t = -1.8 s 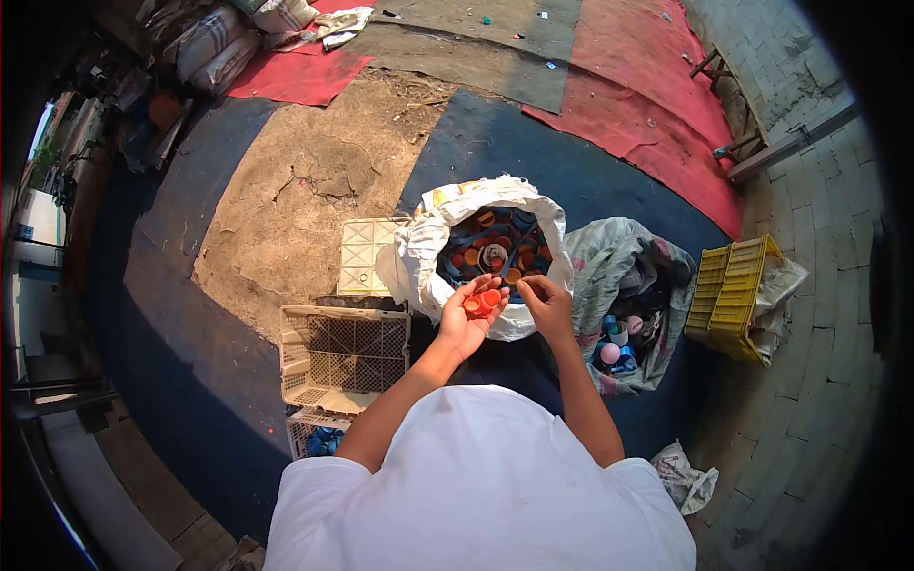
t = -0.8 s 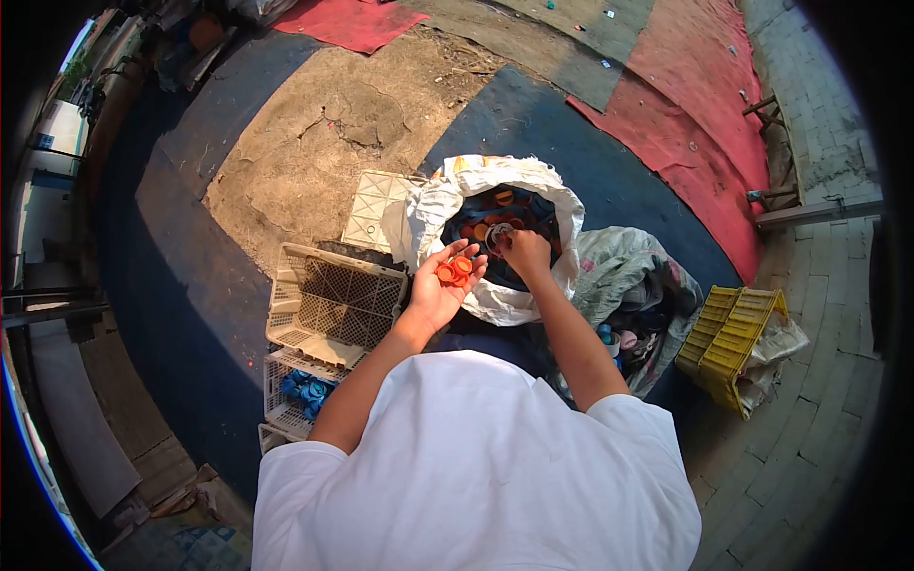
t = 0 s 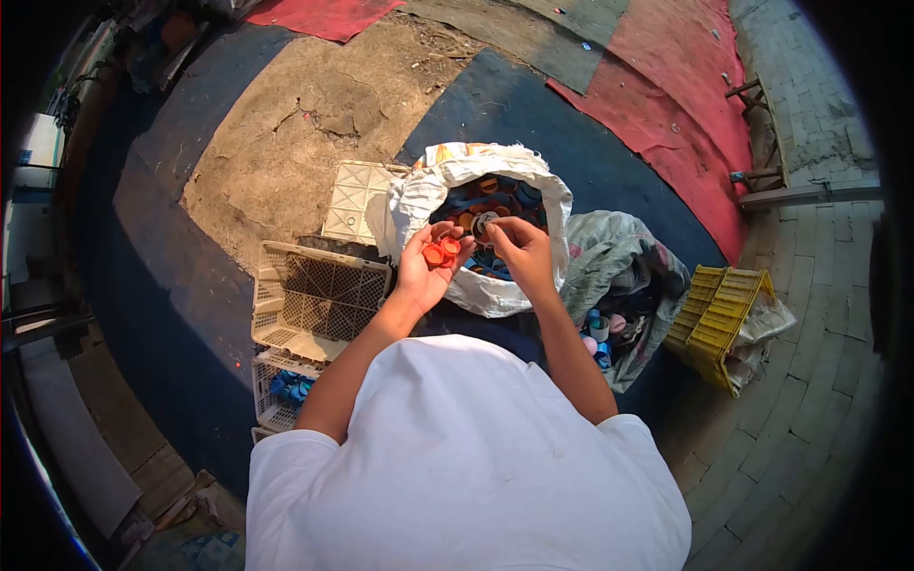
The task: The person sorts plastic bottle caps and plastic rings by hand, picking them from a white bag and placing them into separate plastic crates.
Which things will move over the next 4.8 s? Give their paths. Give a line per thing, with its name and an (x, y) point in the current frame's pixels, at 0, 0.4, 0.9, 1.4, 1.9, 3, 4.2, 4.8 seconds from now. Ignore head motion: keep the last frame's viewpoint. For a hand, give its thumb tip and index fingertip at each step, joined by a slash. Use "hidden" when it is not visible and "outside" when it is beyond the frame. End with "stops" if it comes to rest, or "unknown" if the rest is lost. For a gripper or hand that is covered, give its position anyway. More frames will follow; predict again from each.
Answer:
handful of red-orange bottle caps: (441, 253) (446, 251) (444, 253) (441, 249) (440, 243) (410, 283) (334, 447) (339, 464)
left hand: (427, 227)/(448, 227) (423, 227)/(445, 225) (418, 230)/(442, 225) (415, 228)/(440, 222) (413, 225)/(438, 216) (396, 278)/(401, 262) (303, 487)/(302, 481) (322, 503)/(318, 494)
right hand: (490, 228)/(488, 226) (524, 237)/(526, 228) (522, 235)/(525, 236) (524, 228)/(531, 228) (448, 227)/(450, 217) (449, 261)/(424, 250) (305, 468)/(300, 471) (308, 484)/(316, 480)

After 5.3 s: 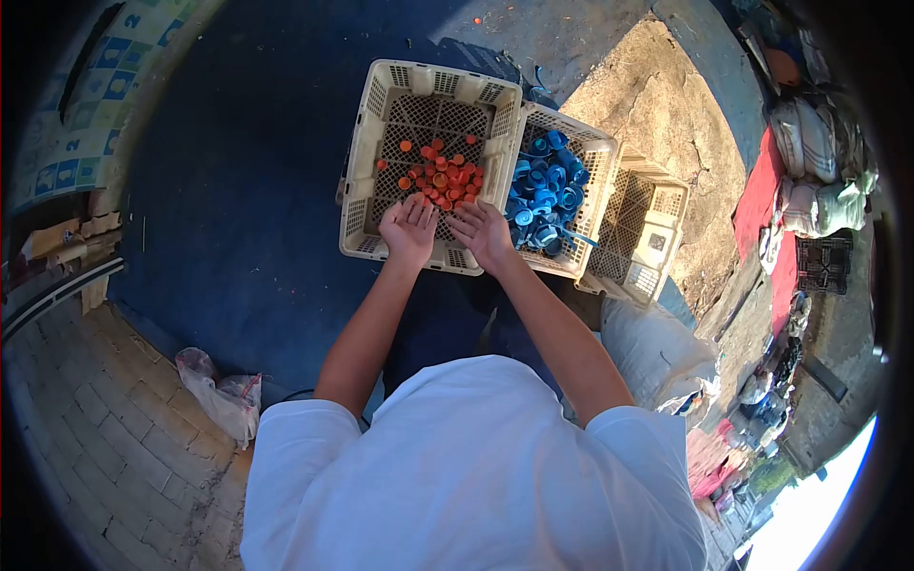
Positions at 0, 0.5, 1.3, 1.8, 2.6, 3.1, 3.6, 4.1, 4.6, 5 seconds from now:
orange bottle cap: hidden hidden hidden (678, 394) (678, 394) (675, 399) (672, 403) (676, 423) (683, 413) hidden
round blue plastic lid: hidden hidden hidden hidden hidden hidden (672, 404) (672, 423) (670, 435) (678, 436)
left hand: (398, 203)/(414, 194) (449, 190)/(460, 188) (599, 270)/(601, 271) (690, 377)/(685, 376) (672, 406)/(671, 405) (681, 414)/(682, 414) (681, 416)/(685, 413) (671, 427)/(681, 421) (676, 417)/(686, 409) (688, 421)/(680, 416)
right hand: (480, 200)/(463, 203) (579, 303)/(575, 298) (636, 375)/(634, 366) (675, 430)/(677, 425) (656, 419)/(654, 416) (672, 390)/(672, 389) (674, 405)/(671, 401) (675, 425)/(670, 419) (674, 440)/(674, 430) (680, 438)/(680, 429)

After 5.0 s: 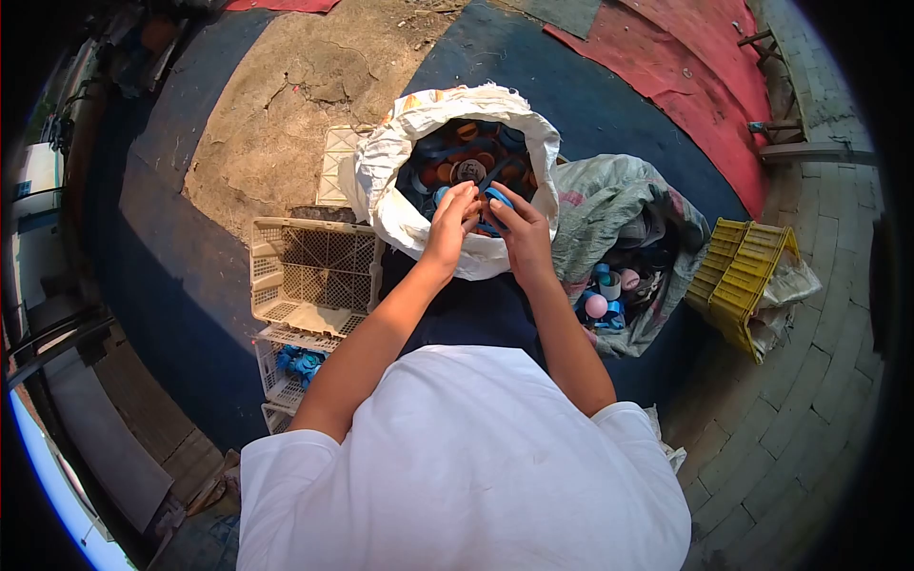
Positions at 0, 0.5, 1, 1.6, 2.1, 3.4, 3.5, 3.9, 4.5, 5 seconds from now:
round blue plastic lid: (498, 200) (465, 223) (469, 232) (434, 241) (406, 246) (415, 238) (411, 240) (414, 247) (407, 241) (408, 252)
blue dished plastic lid: hidden hidden hidden (433, 197) hidden (385, 241) (384, 242) (387, 248) (383, 243) (379, 253)
flat blue ridged lid: hidden hidden hidden hidden hidden hidden (457, 203) (461, 201) (450, 191) (404, 226)
left hand: (461, 188)/(472, 183) (438, 191)/(462, 191) (452, 199)/(457, 195) (404, 215)/(425, 204) (375, 224)/(396, 209) (363, 212)/(393, 199) (361, 215)/(390, 200) (369, 221)/(399, 198) (361, 219)/(389, 196) (352, 219)/(385, 193)
right hand: (496, 203)/(490, 187) (455, 248)/(463, 182) (463, 257)/(455, 202) (471, 180)/(476, 171) (419, 181)/(425, 180) (429, 251)/(429, 224) (463, 203)/(470, 181) (460, 218)/(468, 192) (452, 208)/(447, 187) (420, 228)/(412, 204)

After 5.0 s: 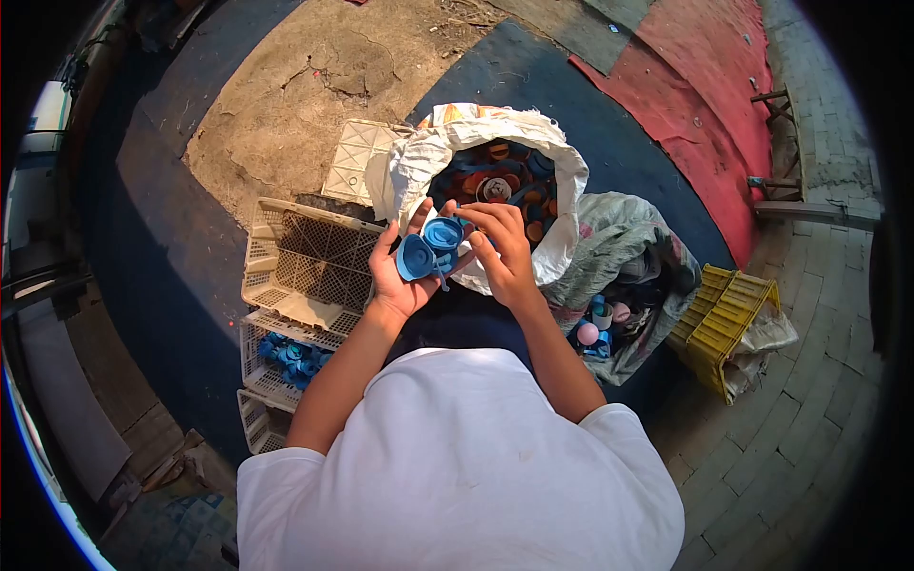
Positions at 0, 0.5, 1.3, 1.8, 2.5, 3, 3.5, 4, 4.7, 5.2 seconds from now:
blue dished plastic lid: (414, 257) (412, 261) (408, 258) (426, 257) (420, 259) (416, 259) (414, 260) (411, 262) (405, 258) (434, 248)
blue plastic strap ring: hidden hidden (470, 162) (445, 247) (443, 255) (438, 254) (438, 256) (434, 256) (427, 252) (441, 236)
deep blue bottle lid: hidden hidden hidden hidden hidden hidden hidden hidden (491, 171) (475, 225)
left hand: (392, 218)/(429, 199) (389, 224)/(426, 204) (385, 224)/(419, 205) (397, 217)/(437, 205) (391, 218)/(425, 205) (390, 220)/(423, 204) (393, 220)/(426, 205) (390, 223)/(424, 207) (387, 222)/(419, 206) (417, 207)/(450, 193)
right hand: (468, 240)/(461, 215) (450, 165)/(458, 138) (486, 166)/(490, 165) (455, 246)/(456, 235) (473, 166)/(481, 157) (462, 176)/(465, 154) (458, 174)/(462, 145) (456, 174)/(456, 136) (479, 183)/(496, 156) (457, 249)/(480, 196)

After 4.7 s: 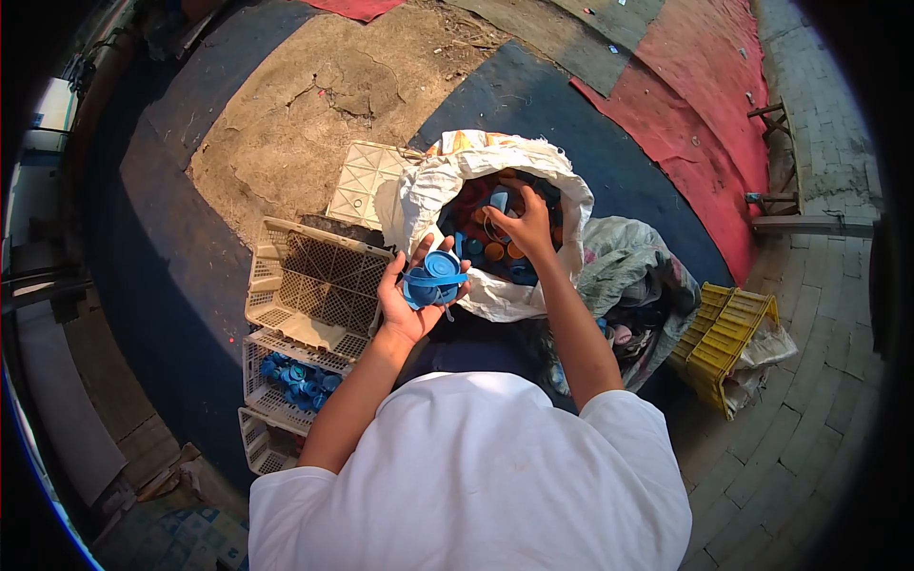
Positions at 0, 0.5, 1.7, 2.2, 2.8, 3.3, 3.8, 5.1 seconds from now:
blue dished plastic lid: (417, 287) (446, 276) hidden hidden hidden hidden hidden hidden
flat blue ridged lid: (441, 267) hidden (470, 273) (373, 327) (295, 451) hidden hidden hidden
blue plastic strap ring: (438, 281) (452, 266) (475, 255) (361, 305) (277, 437) hidden hidden hidden
deep blue bottle lid: (500, 200) (488, 257) (445, 312) (365, 366) (305, 470) (301, 462) (281, 450) hidden
left hand: (399, 250)/(431, 235) (430, 236)/(461, 223) (421, 273)/(448, 251) (330, 347)/(347, 317) (279, 472)/(277, 451) (279, 473)/(280, 455) (267, 462)/(272, 441) (302, 424)/(313, 414)
right hand: (487, 212)/(504, 185) (470, 280)/(494, 229) (509, 272)/(483, 247) (391, 310)/(376, 300) (291, 427)/(286, 432) (290, 432)/(292, 434) (279, 422)/(292, 413) (430, 396)/(430, 386)

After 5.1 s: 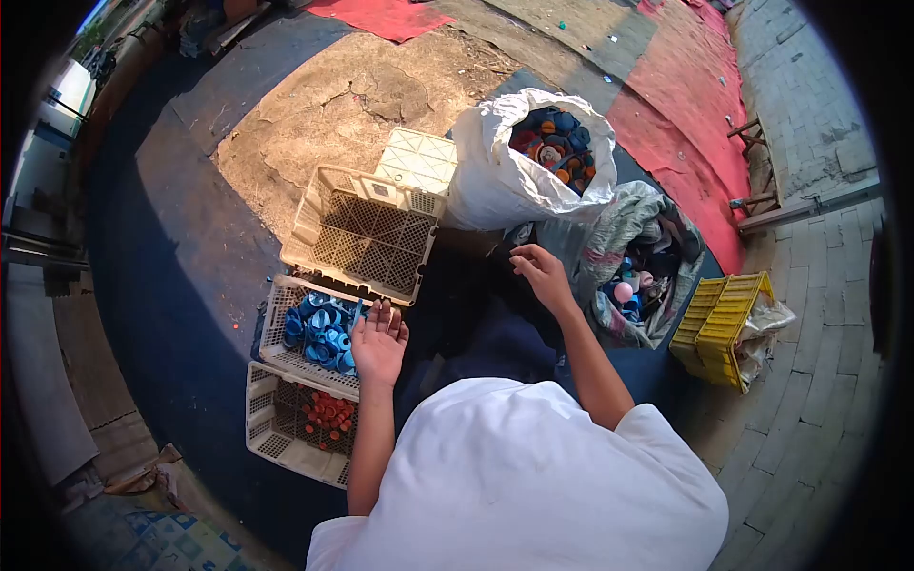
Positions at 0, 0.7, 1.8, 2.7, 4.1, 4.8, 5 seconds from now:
red plastic ring with handle: hidden hidden (539, 145) (584, 148) (514, 128) stops
left hand: (360, 316)/(377, 304) (546, 171)/(549, 168) (516, 138)/(527, 141) (527, 135)/(533, 143) (499, 103)/(513, 105) stops
right hand: (517, 259)/(513, 255) (598, 181)/(594, 178) (548, 159)/(549, 152) (594, 163)/(594, 160) (552, 157)/(552, 152) (557, 161)/(564, 151) (558, 161)/(566, 154)

